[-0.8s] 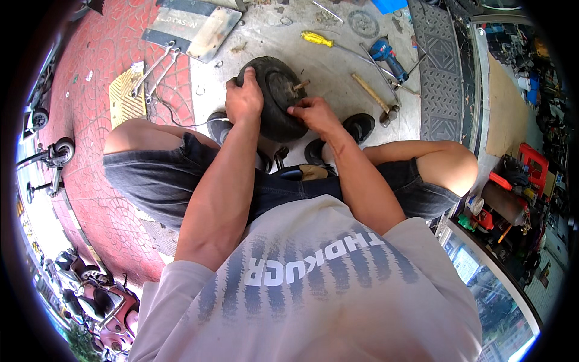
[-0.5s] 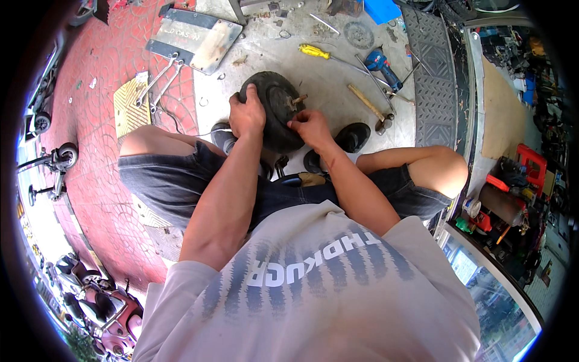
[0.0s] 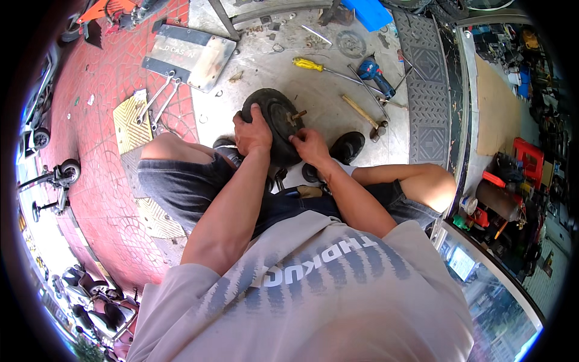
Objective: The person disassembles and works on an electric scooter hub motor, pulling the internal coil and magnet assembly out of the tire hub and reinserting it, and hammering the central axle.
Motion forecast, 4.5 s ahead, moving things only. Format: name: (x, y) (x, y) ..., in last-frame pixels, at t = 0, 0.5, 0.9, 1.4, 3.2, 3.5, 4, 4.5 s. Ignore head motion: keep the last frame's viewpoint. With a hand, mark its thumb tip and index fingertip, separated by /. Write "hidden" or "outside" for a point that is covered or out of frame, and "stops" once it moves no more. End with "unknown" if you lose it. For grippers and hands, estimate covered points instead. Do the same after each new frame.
left hand: (254, 104)/(237, 115) (250, 103)/(234, 115) (250, 101)/(233, 113) (249, 100)/(233, 113) (241, 101)/(229, 114) (236, 102)/(231, 113) (229, 104)/(232, 110) (229, 105)/(231, 112)
right hand: (292, 138)/(295, 141) (316, 133)/(311, 128) (306, 135)/(305, 133) (300, 133)/(298, 132) (310, 124)/(304, 120) (300, 121)/(297, 120) (287, 124)/(286, 123) (285, 120)/(284, 118)

